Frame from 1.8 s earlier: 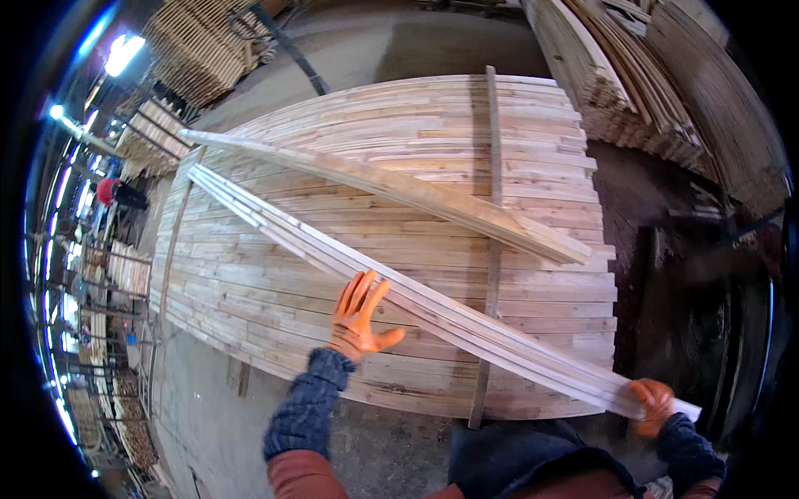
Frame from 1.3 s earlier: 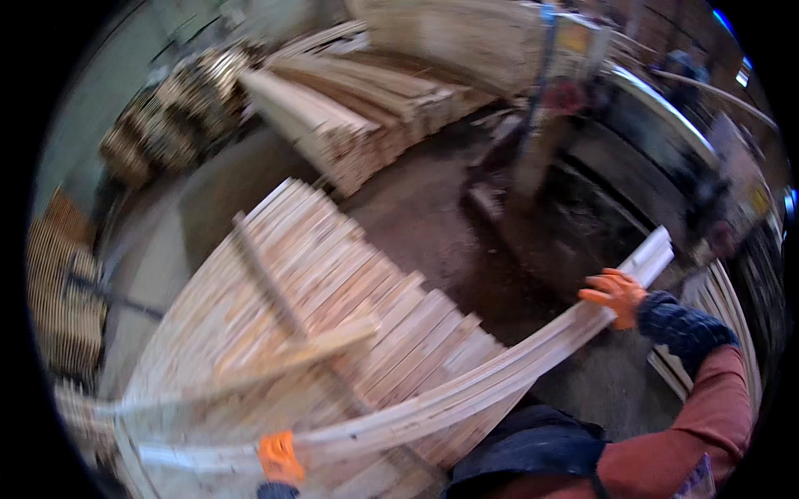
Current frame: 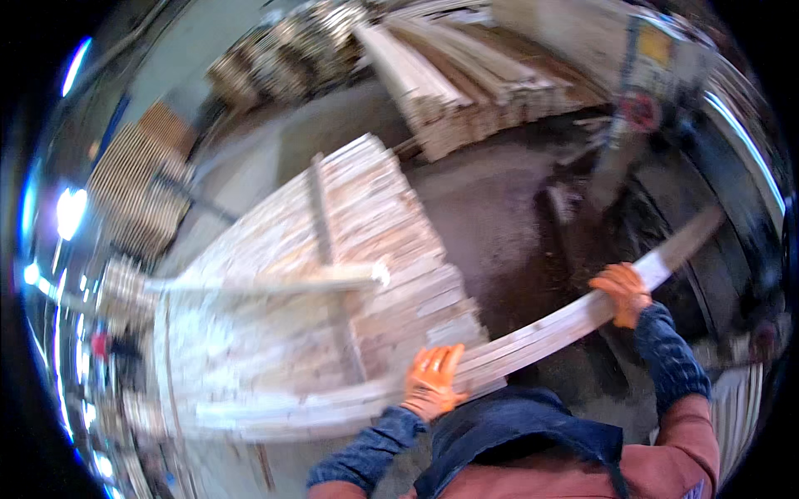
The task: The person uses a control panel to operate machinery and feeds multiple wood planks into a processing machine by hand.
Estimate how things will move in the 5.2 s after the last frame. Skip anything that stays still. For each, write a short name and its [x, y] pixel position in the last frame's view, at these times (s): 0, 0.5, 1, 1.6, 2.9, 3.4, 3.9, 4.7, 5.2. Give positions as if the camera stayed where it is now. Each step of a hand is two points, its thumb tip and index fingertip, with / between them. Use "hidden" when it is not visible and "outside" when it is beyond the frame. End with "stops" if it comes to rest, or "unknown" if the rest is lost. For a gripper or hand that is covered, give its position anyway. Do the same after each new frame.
bundle of wood planks: [468, 372] [432, 361] [359, 369] [472, 326] [540, 267] hidden hidden hidden hidden
bundle of wood planks: [268, 284] [268, 284] [268, 284] [258, 290] [238, 345] [328, 354] [478, 359] [447, 387] [419, 388]
left hand: [469, 390]/[459, 346] [430, 385]/[419, 342] [323, 405]/[308, 368] [371, 367]/[364, 334] [357, 392]/[363, 377] [307, 364]/[311, 331] [363, 389]/[368, 363] [432, 408]/[424, 368] [454, 397]/[441, 354]
right hand: [612, 308]/[595, 281] [541, 331]/[507, 307] [443, 338]/[424, 321] [382, 284]/[374, 256] [403, 401]/[404, 360] [573, 389]/[547, 352] [614, 338]/[614, 283] [621, 309]/[604, 280] [532, 360]/[491, 337]

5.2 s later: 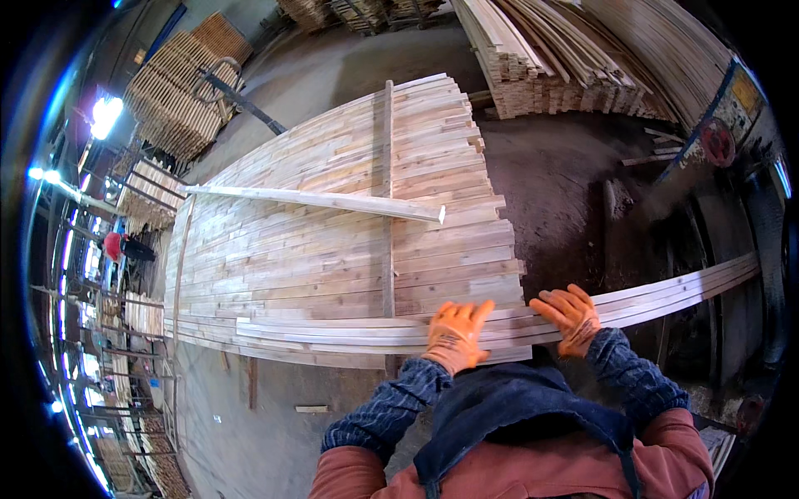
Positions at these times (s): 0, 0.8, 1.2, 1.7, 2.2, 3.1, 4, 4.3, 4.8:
bundle of wood planks: [493, 331] [259, 270] [239, 220] [239, 220] hidden hidden hidden hidden hidden
long pale wood plank: [312, 200] [312, 200] [281, 196] [272, 219] [298, 221] [246, 214] stops
thin wooden spacer stick: [388, 231] [388, 231] [386, 220] [382, 230] [356, 384] outside hidden hidden hidden
thin wooden spacer stick: [180, 268] [180, 268] [180, 268] [180, 268] [180, 268] [180, 268] [180, 268] [180, 268] [204, 296]
left hand: [484, 353]/[486, 305] [419, 352]/[424, 317] [402, 299]/[384, 278] [383, 311]/[369, 295] [377, 490]/[373, 494] outside [270, 451]/[271, 450] [244, 431]/[245, 432] [187, 371]/[179, 367]
right hand: [566, 339]/[537, 303] [485, 260]/[480, 236] [423, 225]/[433, 200] [419, 285]/[433, 256] [520, 282]/[520, 254] [366, 328]/[353, 316] [295, 388]/[295, 367] [250, 360]/[251, 339] [228, 362]/[239, 348]

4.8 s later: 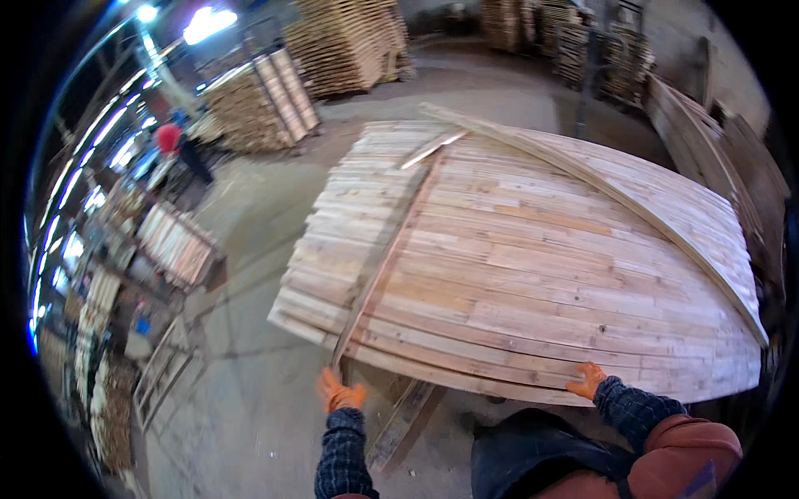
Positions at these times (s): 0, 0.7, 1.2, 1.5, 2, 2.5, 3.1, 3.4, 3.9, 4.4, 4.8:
thin wooden spacer stick: [390, 256] [532, 267] [635, 495] outside hidden hidden hidden hidden hidden hidden hidden
bundle of wood planks: hidden hidden hidden hidden hidden hidden [664, 362] [664, 362] [673, 378] [674, 392] [686, 395]
left hand: [357, 386]/[328, 370] [490, 429]/[478, 427] [594, 497]/[606, 486] [598, 440]/[596, 433] [665, 421]/[661, 420] [630, 472]/[626, 470] [653, 427]/[645, 429] [690, 385]/[671, 389] [693, 363]/[676, 376] [694, 371]/[684, 376] [712, 381]/[702, 382]
right hand: [567, 389]/[579, 367] [552, 436]/[558, 415] outside outside unknown

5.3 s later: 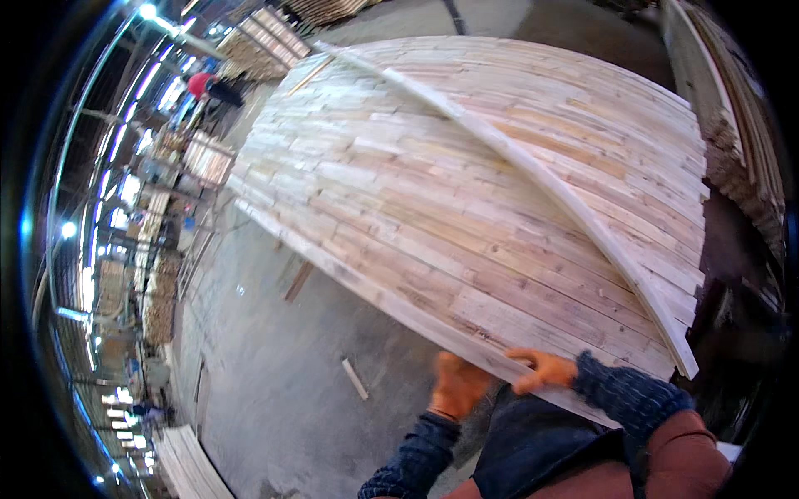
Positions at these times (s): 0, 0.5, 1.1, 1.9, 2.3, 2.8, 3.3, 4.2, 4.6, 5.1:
bundle of wood planks: [431, 327] [554, 394] [674, 431] [636, 415] [636, 413] [651, 436] [671, 460] [721, 462] [721, 462] hidden
bundle of wood planks: hidden hidden hidden hidden hidden hidden [508, 365] [497, 340] [473, 342] [447, 346]
left hand: [446, 355]/[476, 343] [405, 327]/[413, 310] [510, 375]/[486, 349] [601, 425]/[626, 394] [610, 423]/[628, 380] [541, 412]/[572, 370] [594, 456]/[627, 424] [463, 320]/[476, 327] [471, 340]/[483, 342] [542, 418]/[541, 410]
right hand: [517, 391]/[509, 356] [640, 449]/[641, 404] [705, 451]/[721, 417] [703, 448]/[720, 415] [698, 446]/[714, 415] [690, 457]/[703, 421] [679, 409]/[675, 412] [658, 392]/[651, 400] [640, 413]/[656, 402] [509, 394]/[506, 362]

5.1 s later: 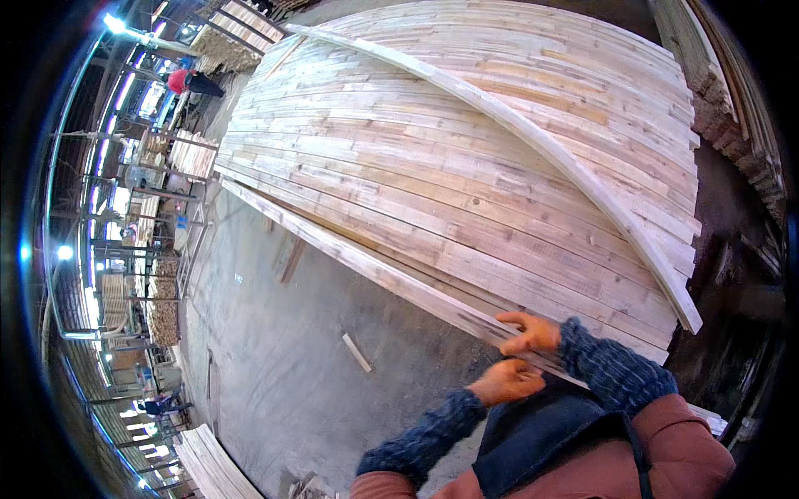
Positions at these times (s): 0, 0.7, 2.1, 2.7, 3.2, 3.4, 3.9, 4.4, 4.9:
bundle of wood planks: [431, 299] [624, 393] [724, 435] [685, 443] [688, 456] [699, 457] [732, 396] stops
left hand: [540, 376]/[539, 367] [442, 333]/[456, 303] [590, 360]/[615, 327] [569, 393]/[602, 350] [587, 419]/[624, 383] [569, 412]/[600, 375] [473, 272]/[483, 278] [455, 272]/[479, 275] [456, 273]/[473, 281]
right hand: [504, 350]/[500, 318] [632, 428]/[634, 382] [710, 417]/[734, 392] [691, 428]/[703, 396] [685, 386]/[689, 364] [677, 356]/[681, 342] [644, 342]/[653, 333] [667, 344]/[654, 352] [640, 384]/[638, 367]

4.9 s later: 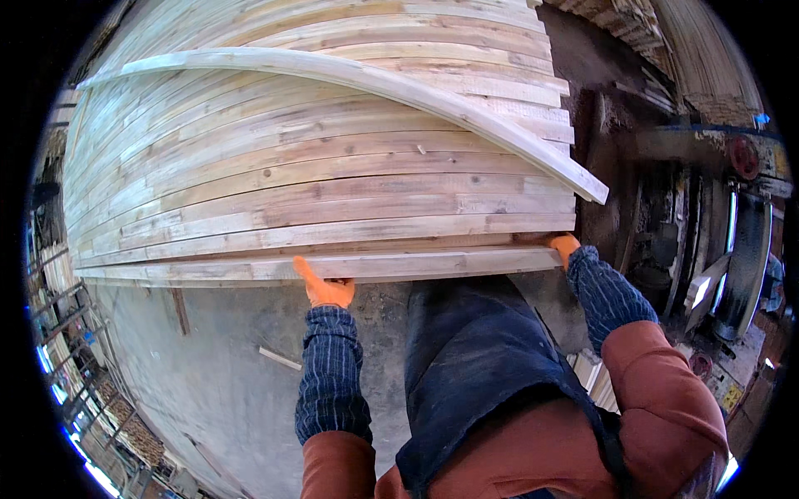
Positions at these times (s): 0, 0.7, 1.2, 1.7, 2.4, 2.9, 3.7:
bundle of wood planks: [331, 266] [257, 321] [245, 322] [499, 317] [671, 294] [670, 291] [588, 290]
left hand: [292, 259]/[318, 252] [308, 305]/[342, 265] [408, 324]/[397, 296] [328, 322]/[318, 277] [560, 288]/[584, 239] [465, 306]/[472, 251] [456, 320]/[464, 269]
right hand: [559, 263]/[548, 246] [409, 245]/[402, 223] [445, 306]/[414, 254] [608, 315]/[590, 269] [633, 278]/[651, 245] [656, 271]/[671, 239] [646, 287]/[648, 244]

